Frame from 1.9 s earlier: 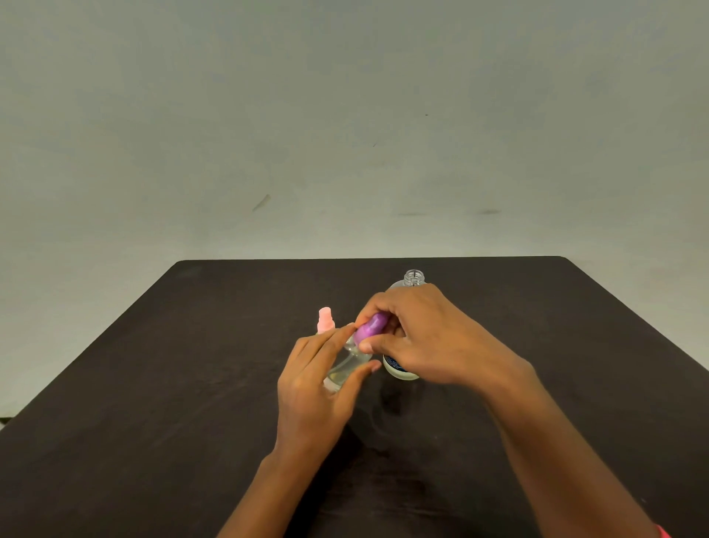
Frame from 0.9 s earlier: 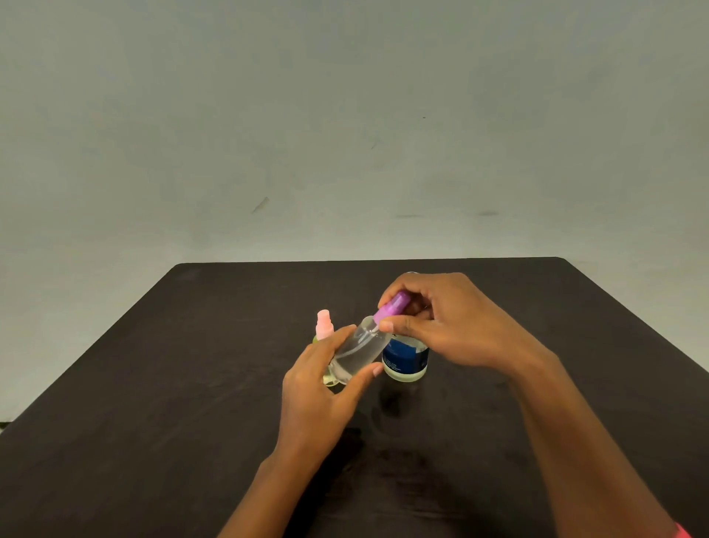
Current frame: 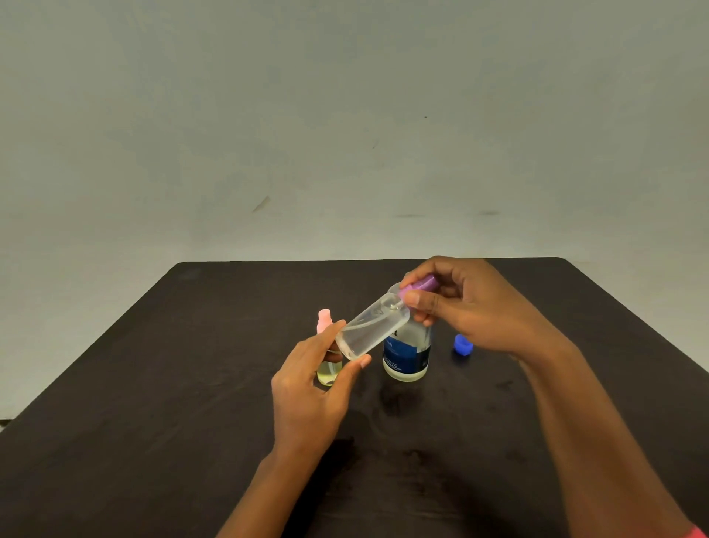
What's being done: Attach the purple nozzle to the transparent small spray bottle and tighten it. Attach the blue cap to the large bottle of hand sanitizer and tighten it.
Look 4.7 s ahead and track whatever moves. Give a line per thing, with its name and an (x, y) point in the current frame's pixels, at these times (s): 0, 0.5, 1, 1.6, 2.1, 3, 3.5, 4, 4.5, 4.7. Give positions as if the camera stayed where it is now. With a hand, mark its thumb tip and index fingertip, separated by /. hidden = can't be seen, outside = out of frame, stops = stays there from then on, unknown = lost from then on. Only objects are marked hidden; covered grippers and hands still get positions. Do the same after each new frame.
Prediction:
small clear spray bottle with purple nozzle: (380, 319) (362, 317) (356, 347) (343, 348) (287, 325) (266, 344) stops
blue bottle cap: (463, 345) hidden hidden hidden hidden (462, 344) (466, 275) (412, 266) (413, 274) (413, 274)
left hand: (365, 358)/(343, 322) (355, 350)/(330, 315) (375, 361)/(354, 322) (362, 354)/(337, 327) (301, 323)/(281, 310) (283, 342)/(257, 327) (333, 307)/(311, 278) (427, 319)/(386, 266) (428, 316)/(402, 279) (425, 319)/(409, 282)
right hand: (403, 297)/(400, 290) (373, 294)/(377, 284) (365, 336)/(347, 319) (353, 330)/(341, 311) (376, 301)/(365, 275) (460, 347)/(449, 317) (459, 278)/(459, 268) (403, 270)/(406, 251) (404, 286)/(408, 260) (397, 282)/(421, 258)

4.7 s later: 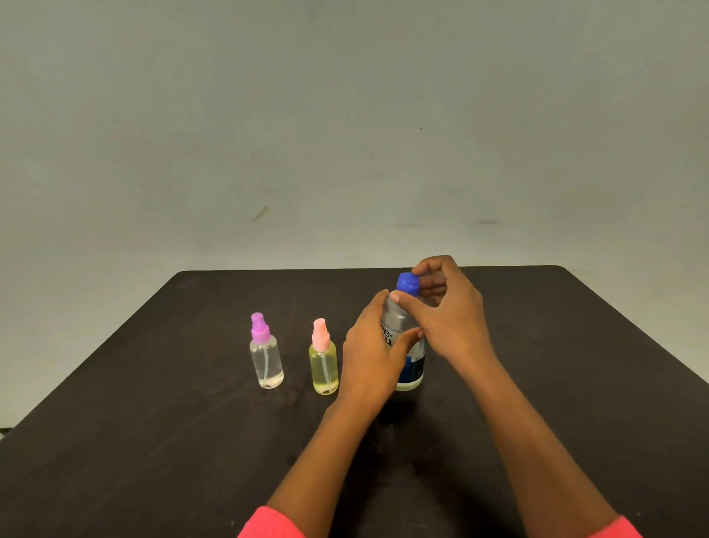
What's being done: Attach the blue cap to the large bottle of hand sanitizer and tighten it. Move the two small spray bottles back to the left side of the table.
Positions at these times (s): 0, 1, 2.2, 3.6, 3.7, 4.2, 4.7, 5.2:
large clear bottle with blue label: (404, 338) (404, 337) (421, 340) (469, 339) stops
blue bottle cap: (408, 284) (407, 283) (426, 285) (478, 284) stops
left hand: (420, 329)/(404, 292) (424, 328)/(393, 291) (434, 333)/(415, 296) (494, 330)/(455, 290) (490, 329)/(453, 289) (499, 351)/(436, 268) (273, 325)/(224, 286) (285, 363)/(255, 327)
right hand: (391, 292)/(415, 268) (393, 293)/(409, 269) (398, 286)/(410, 254) (453, 290)/(480, 277) (447, 290)/(480, 280) (509, 220)/(528, 208) (368, 286)/(378, 252) (323, 377)/(342, 323)

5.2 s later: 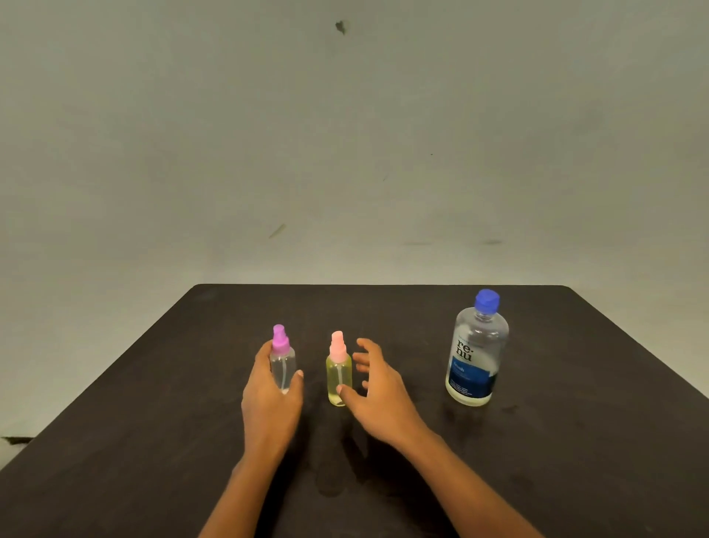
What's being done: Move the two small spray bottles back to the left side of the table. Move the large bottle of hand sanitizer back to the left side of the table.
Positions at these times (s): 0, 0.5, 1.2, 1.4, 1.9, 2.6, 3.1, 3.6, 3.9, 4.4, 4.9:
small clear spray bottle with purple nozzle: (284, 363) (310, 369) (323, 361) (328, 345) (326, 320) (327, 281) (328, 271) stops
small yellow spray bottle with pink nozzle: (339, 371) (341, 370) (348, 364) (350, 352) (345, 321) (343, 283) (344, 271) stops
left hand: (301, 373)/(273, 339) (326, 381)/(295, 340) (333, 382)/(322, 353) (338, 367)/(327, 340) (333, 337)/(318, 309) (332, 297)/(322, 278) (332, 284)/(325, 274) (333, 280)/(325, 272) (336, 283)/(318, 271) (345, 325)/(314, 303) (354, 365)/(334, 347)
right hand: (337, 389)/(356, 336) (330, 385)/(338, 355) (343, 382)/(347, 345) (345, 372)/(350, 335) (340, 343)/(351, 308) (341, 305)/(349, 275) (343, 292)/(350, 270) (344, 287)/(350, 269) (340, 284)/(354, 267) (353, 318)/(369, 298) (364, 362)/(368, 335)

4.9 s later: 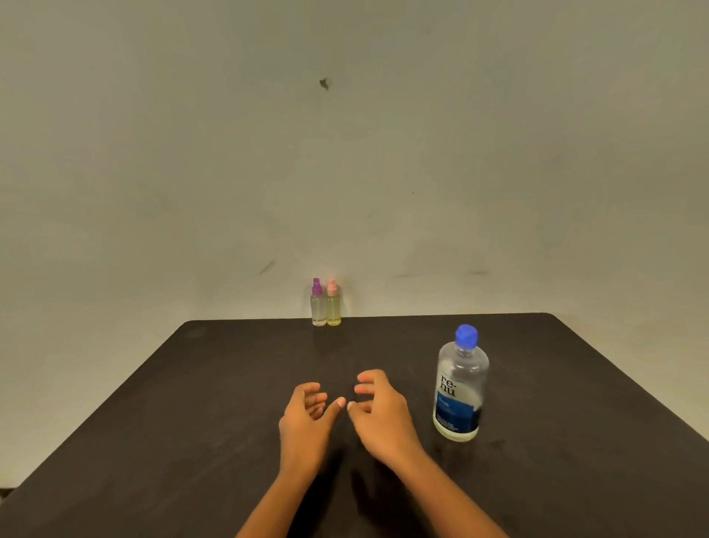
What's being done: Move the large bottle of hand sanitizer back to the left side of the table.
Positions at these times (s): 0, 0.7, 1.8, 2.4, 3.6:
large clear bottle with blue label: (460, 389) (460, 389) (376, 410) (377, 410) (382, 326)
blue bottle cap: (466, 336) (466, 336) (377, 354) (377, 353) (383, 285)
left hand: (342, 403)/(323, 385) (444, 392)/(414, 336) (372, 421)/(366, 371) (368, 427)/(363, 372) (377, 328)/(372, 297)
right hand: (352, 399)/(356, 372) (461, 374)/(501, 339) (372, 424)/(389, 379) (376, 436)/(386, 386) (378, 335)/(387, 311)

